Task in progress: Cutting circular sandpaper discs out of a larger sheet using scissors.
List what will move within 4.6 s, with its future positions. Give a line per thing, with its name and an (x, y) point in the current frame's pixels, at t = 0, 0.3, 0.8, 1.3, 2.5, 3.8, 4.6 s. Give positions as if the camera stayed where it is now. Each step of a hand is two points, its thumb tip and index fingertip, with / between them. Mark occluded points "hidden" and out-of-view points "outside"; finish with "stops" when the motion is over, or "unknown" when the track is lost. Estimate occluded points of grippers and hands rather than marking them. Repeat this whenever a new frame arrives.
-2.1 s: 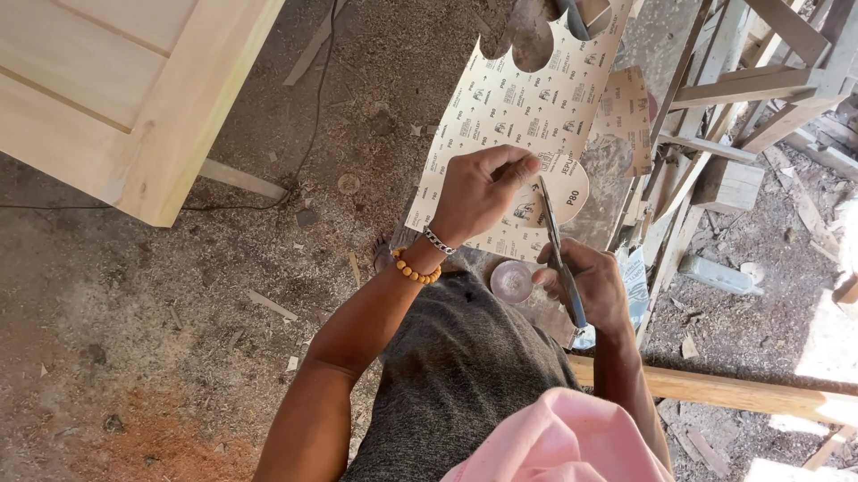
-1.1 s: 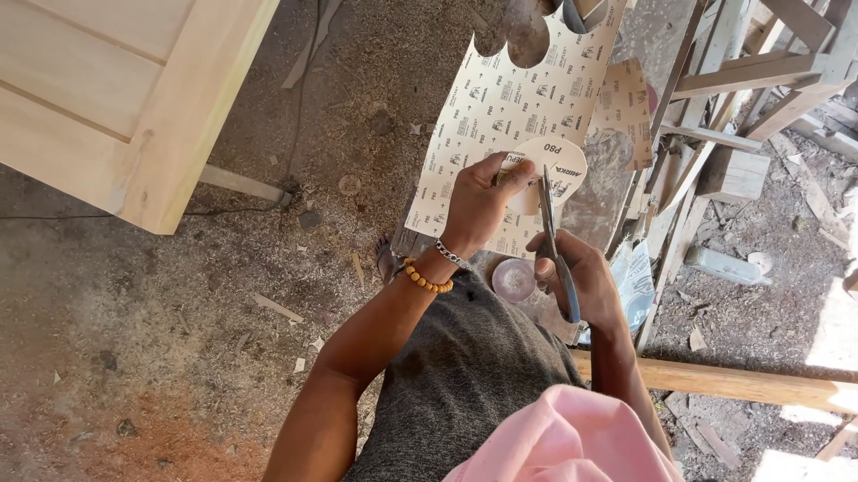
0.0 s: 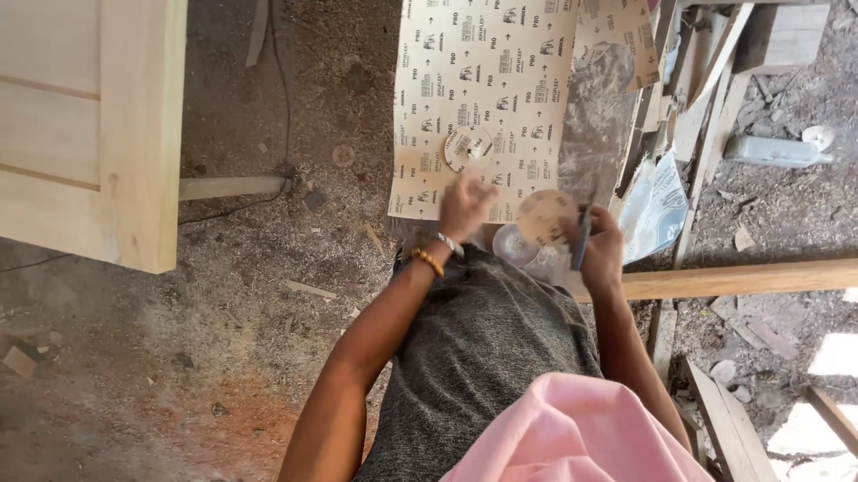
metal scissors: (585, 228) (637, 165) (578, 155) (562, 204) (518, 152) (439, 132) (438, 132)
large sandpaper sheet: (483, 94) (483, 94) (483, 94) (484, 97) (560, 90) (503, 92) (508, 90)
pale sandpaper disc: (468, 149) (468, 154) (589, 130) stops
sandpaper template disc with slit centre: (546, 217) (591, 146) (536, 147) (527, 213) (489, 161) (426, 147) (426, 144)
left hand: (494, 186)/(478, 176) (470, 169)/(442, 141) (502, 117)/(492, 97) (444, 32)/(441, 14) (436, 214)/(438, 217) (423, 170)/(416, 168) (425, 170)/(416, 169)
right hand: (564, 218)/(576, 210) (616, 159)/(638, 159) (558, 156)/(569, 149) (546, 209)/(554, 202) (508, 166)/(518, 152) (442, 148)/(452, 133) (444, 149)/(451, 133)

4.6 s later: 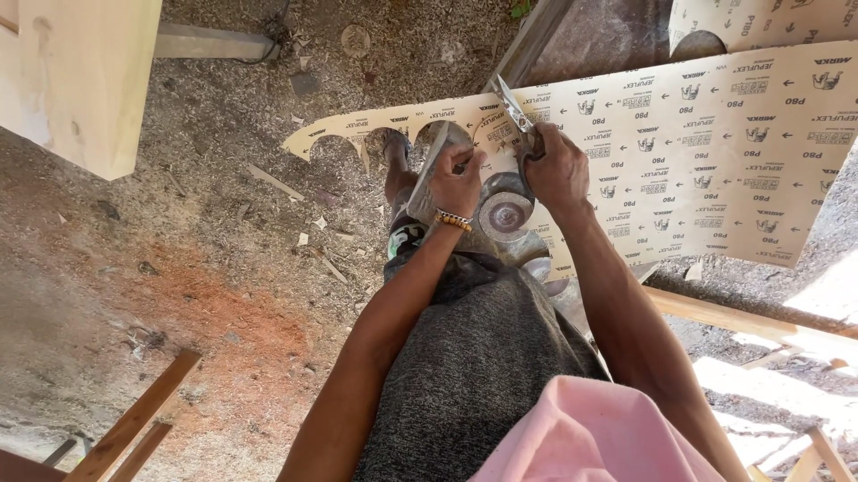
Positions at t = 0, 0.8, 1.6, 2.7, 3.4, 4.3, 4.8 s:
metal scissors: (520, 120) (555, 215) (613, 296) hidden (742, 445) (603, 351) (602, 329)
large sandpaper sheet: (670, 158) (673, 187) (756, 229) hidden outside (519, 46) (504, 115)
sandpaper template disc with slit centre: (497, 131) (508, 174) (564, 264) hidden outside (592, 232) (578, 250)
scalloped sandpaper offcut strip: hidden hidden hidden hidden outside (676, 253) (676, 253)
left hand: (480, 153)/(467, 146) (487, 187)/(482, 184) (572, 250)/(542, 146) unknown
right hand: (519, 147)/(537, 129) (534, 221)/(550, 218) (592, 290)/(618, 282) unknown

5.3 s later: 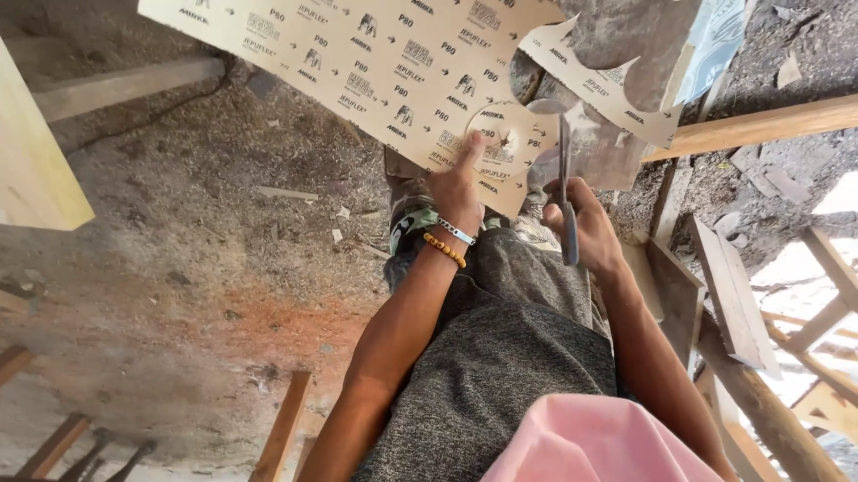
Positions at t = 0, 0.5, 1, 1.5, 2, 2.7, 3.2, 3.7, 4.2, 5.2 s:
metal scissors: (564, 194) (553, 189) (550, 185) (550, 186) (552, 180) (556, 183) (563, 195) (536, 215) (527, 209) (533, 202)
large sandpaper sheet: (382, 60) (390, 69) (393, 71) (395, 69) (394, 76) (424, 76) (444, 74) (507, 86) (518, 84) (519, 82)
sandpaper template disc with slit centre: (503, 139) (515, 135) (516, 133) (514, 134) (507, 140) (501, 152) (477, 171) (464, 196) (470, 194) (474, 193)
left hand: (477, 138)/(465, 127) (488, 135)/(480, 125) (490, 134)/(485, 126) (488, 133)/(480, 126) (479, 139)/(472, 129) (475, 148)/(467, 134) (448, 162)/(445, 145) (449, 181)/(453, 180) (457, 178)/(458, 171) (459, 180)/(459, 165)
right hand: (546, 208)/(550, 196) (535, 198)/(538, 185) (527, 187)/(535, 188) (525, 196)/(536, 195) (529, 193)/(539, 185) (536, 203)/(544, 189) (549, 222)/(551, 197) (534, 238)/(526, 217) (514, 226)/(516, 210) (521, 229)/(530, 207)

